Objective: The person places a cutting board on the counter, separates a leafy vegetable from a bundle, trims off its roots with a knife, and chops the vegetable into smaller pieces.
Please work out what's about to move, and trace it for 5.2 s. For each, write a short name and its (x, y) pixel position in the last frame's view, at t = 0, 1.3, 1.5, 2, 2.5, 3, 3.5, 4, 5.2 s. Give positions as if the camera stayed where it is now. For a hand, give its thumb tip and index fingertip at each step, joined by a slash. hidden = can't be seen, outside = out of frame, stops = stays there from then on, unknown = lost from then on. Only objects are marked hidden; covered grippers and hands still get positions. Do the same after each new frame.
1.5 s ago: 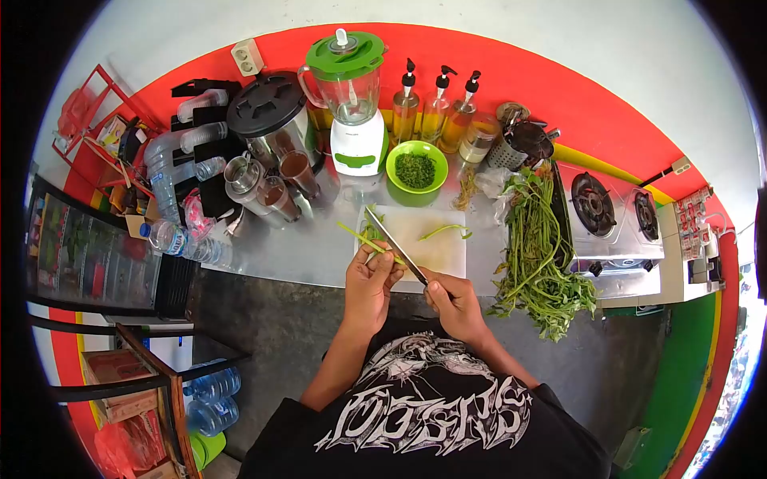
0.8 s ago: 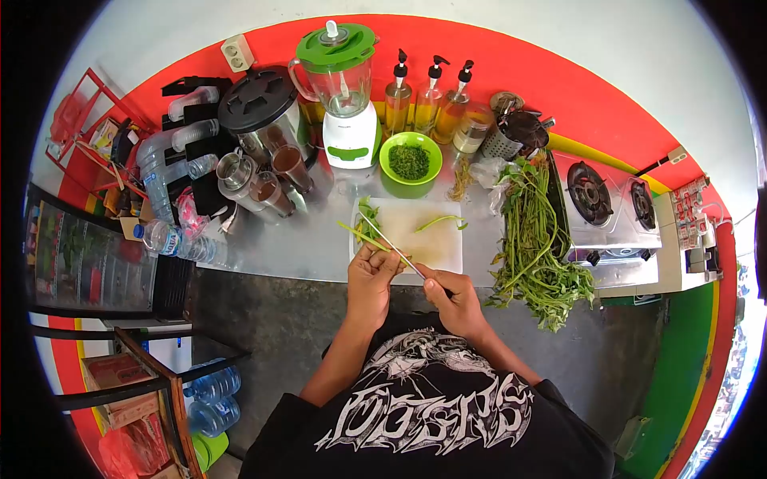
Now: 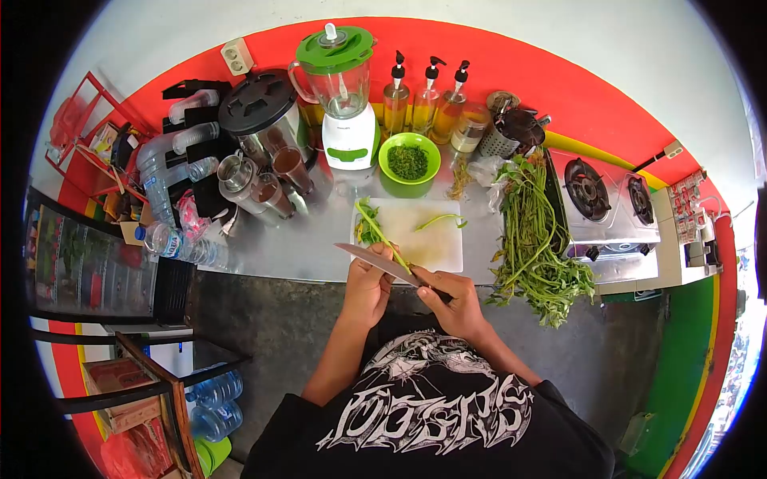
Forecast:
kitchen knife with dark handle: (393, 268) (383, 280) (400, 284) (427, 290) (445, 293) (425, 255) (425, 202) (477, 208) (474, 214)
straight green vegetable stem: (383, 238) (383, 278) (402, 282) (423, 283) (445, 291) (427, 258) (446, 210) (468, 237) (387, 219)
left hand: (385, 250)/(390, 255) (382, 273)/(386, 273) (401, 279)/(405, 282) (412, 279)/(419, 279) (434, 293)/(444, 293) (418, 247)/(422, 246) (431, 234)/(437, 240) (445, 257)/(443, 259) (400, 246)/(395, 232)
right hand: (421, 291)/(417, 267) (414, 307)/(403, 283) (430, 310)/(420, 284) (464, 316)/(449, 289) (477, 316)/(465, 293) (450, 289)/(439, 263) (442, 252)/(451, 218) (480, 245)/(493, 225) (475, 244)/(484, 231)

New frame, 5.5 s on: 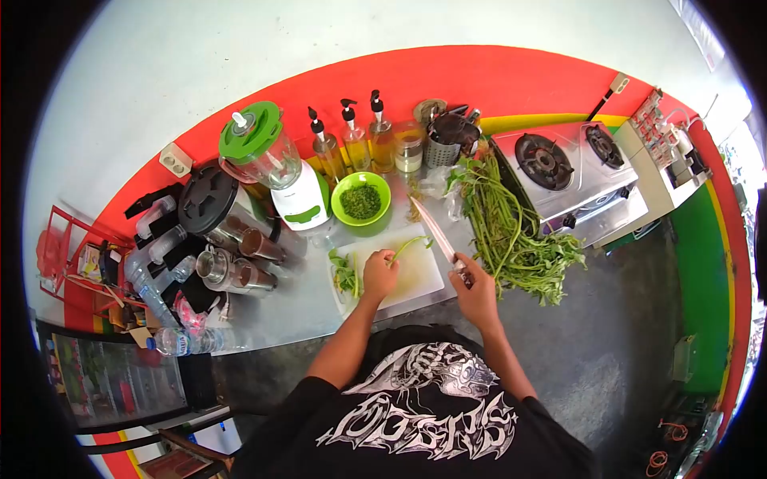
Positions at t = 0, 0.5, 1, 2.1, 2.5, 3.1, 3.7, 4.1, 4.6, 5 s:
kitchen knife with dark handle: (441, 242) (441, 248) (409, 261) (388, 219) (353, 248) (363, 239) (376, 233) (389, 231) stops
long thin green vegetable stem: (406, 245) (404, 244) (396, 252) (354, 210) (338, 212) (312, 196) (308, 218) (319, 224) stops
left hand: (397, 262)/(392, 255) (395, 263)/(393, 260) (390, 267)/(390, 263) (365, 222)/(370, 208) (348, 234)/(350, 219) (341, 231)/(345, 218) (345, 235)/(349, 225) (354, 237)/(359, 231) (356, 241)/(359, 233) (357, 236)/(361, 226)
right hand: (453, 275)/(458, 258) (454, 283)/(459, 264) (428, 292)/(429, 272) (423, 240)/(415, 217) (394, 268)/(383, 235) (384, 266)/(371, 242) (397, 267)/(378, 246) (411, 264)/(385, 248) stops

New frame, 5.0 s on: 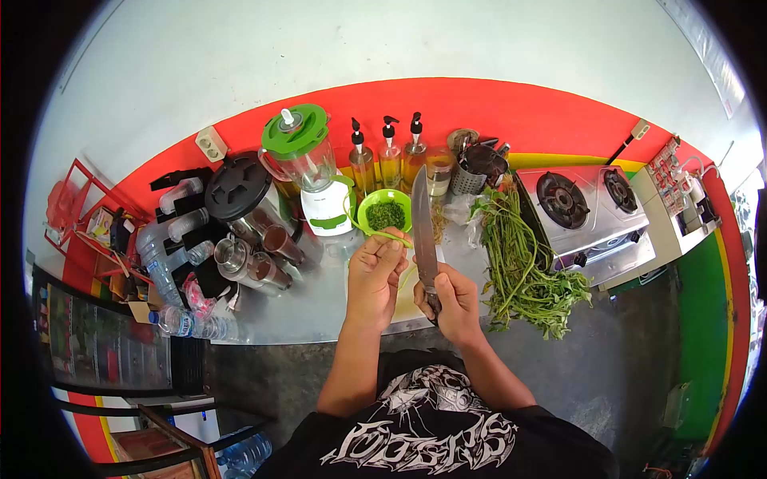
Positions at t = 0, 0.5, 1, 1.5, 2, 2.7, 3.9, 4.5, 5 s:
long thin green vegetable stem: (360, 226) (365, 221) (373, 227) (395, 237) (407, 242) (397, 241) (412, 247) (421, 256) (431, 264)
left hand: (396, 243)/(400, 235) (406, 241)/(410, 233) (394, 238)/(402, 235) (406, 249)/(416, 248) (410, 249)/(421, 256) (402, 247)/(412, 250) (417, 258)/(430, 262) (410, 250)/(418, 255) (420, 259)/(429, 257)
right hand: (438, 272)/(416, 257) (443, 263)/(415, 262) (442, 266)/(418, 256) (441, 273)/(418, 266) (444, 279)/(423, 267) (446, 278)/(422, 263) (442, 280)/(425, 290) (445, 277)/(421, 277) (451, 278)/(431, 293)

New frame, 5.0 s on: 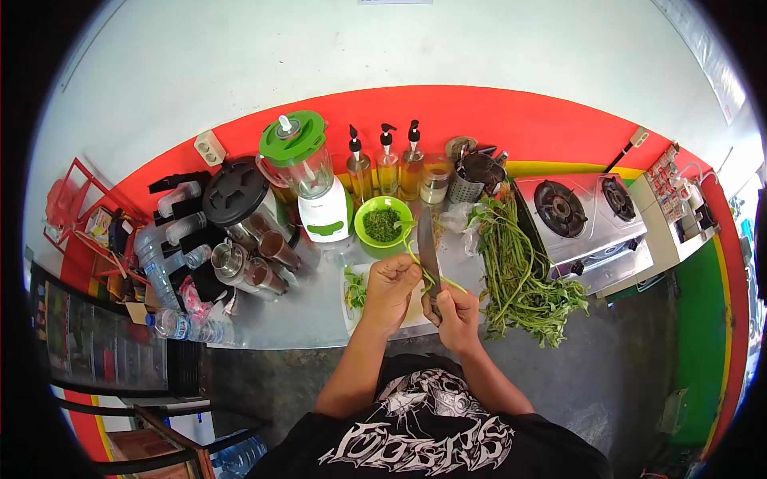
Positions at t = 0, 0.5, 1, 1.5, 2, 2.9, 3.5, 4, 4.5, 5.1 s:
kitchen knife with dark handle: (429, 261) (426, 262) (429, 269) (420, 270) (395, 279) (405, 288) (409, 285) (378, 291) (364, 308) (420, 283)
long thin green vegetable stem: (425, 274) (425, 282) (429, 293) (419, 303) (394, 311) (410, 308) (413, 314) (393, 306) (373, 324) (366, 291)
left hand: (414, 269)/(424, 267) (405, 264)/(407, 261) (414, 273)/(414, 278) (397, 275)/(403, 266) (372, 286)/(379, 273) (388, 294)/(394, 289) (402, 295)/(410, 298) (373, 305)/(389, 302) (369, 343)/(377, 344) (359, 303)/(358, 299)
right hand: (445, 289)/(425, 303) (440, 294)/(415, 292) (443, 298)/(426, 312) (434, 303)/(409, 295) (413, 307)/(394, 321) (424, 316)/(404, 305) (423, 317)/(411, 301) (402, 320)/(397, 294) (387, 332)/(381, 311) (422, 317)/(428, 299)

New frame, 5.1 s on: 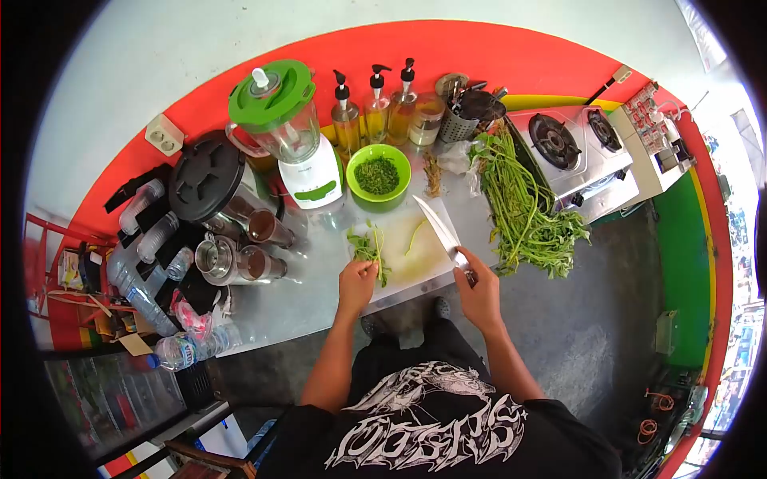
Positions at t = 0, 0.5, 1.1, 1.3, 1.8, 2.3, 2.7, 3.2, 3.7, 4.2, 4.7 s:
kitchen knife with dark handle: (447, 237) (502, 207) (503, 204) (480, 195) (415, 258) (407, 296) (410, 298) (415, 290) (413, 300) (431, 288) (439, 284)
curved green vegetable stem: (415, 232) (415, 232) (441, 211) (431, 200) (357, 240) (370, 242) (388, 235) (400, 234) (402, 238) (412, 242) (389, 251)
left hand: (375, 268)/(372, 264) (413, 254)/(406, 241) (431, 238)/(430, 234) (436, 228)/(437, 219) (403, 263)/(406, 254) (397, 272)/(399, 263) (404, 268)/(409, 259) (410, 263)/(416, 257) (410, 273)/(417, 270) (425, 285)/(428, 277) (419, 272)/(421, 265)
right hand: (457, 273)/(459, 252) (512, 253)/(516, 232) (518, 248)/(517, 226) (504, 235)/(502, 209) (450, 275)/(438, 251) (448, 305)/(436, 279) (453, 306)/(442, 280) (455, 301)/(445, 274) (455, 309)/(446, 284) (459, 308)/(442, 275) (462, 301)/(439, 275)

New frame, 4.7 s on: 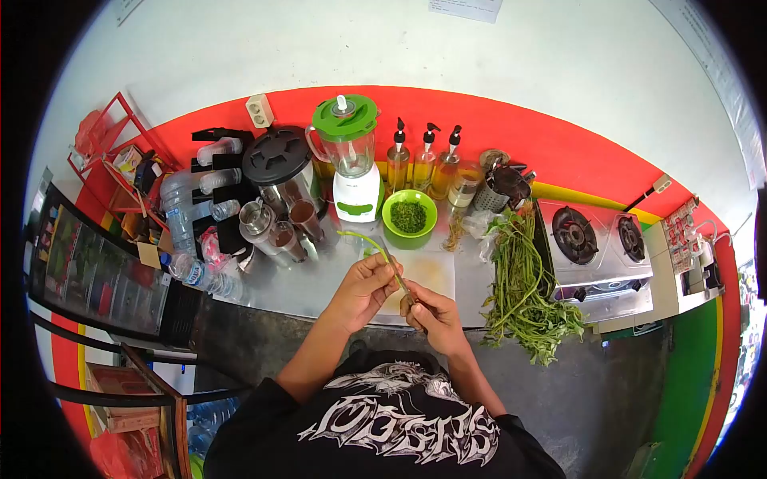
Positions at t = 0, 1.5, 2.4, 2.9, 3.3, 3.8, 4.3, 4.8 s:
kitchen knife with dark handle: (401, 285) (419, 274) (418, 276) (425, 279) (427, 282) (428, 282) (431, 277) (435, 272)
curved green vegetable stem: (374, 243) (390, 233) (383, 244) (394, 257) (398, 261) (396, 271) (403, 265) (417, 268)
left hand: (389, 267)/(393, 265) (406, 261)/(414, 265) (407, 268)/(410, 269) (405, 271)/(411, 276) (411, 277)/(416, 279) (414, 282)/(419, 283) (412, 272)/(415, 270) (415, 268)/(418, 265)
right hand: (414, 306)/(404, 279) (430, 299)/(420, 268) (429, 305)/(417, 274) (436, 310)/(424, 278) (438, 311)/(422, 280) (435, 312)/(424, 281) (437, 308)/(425, 278) (441, 301)/(430, 271)

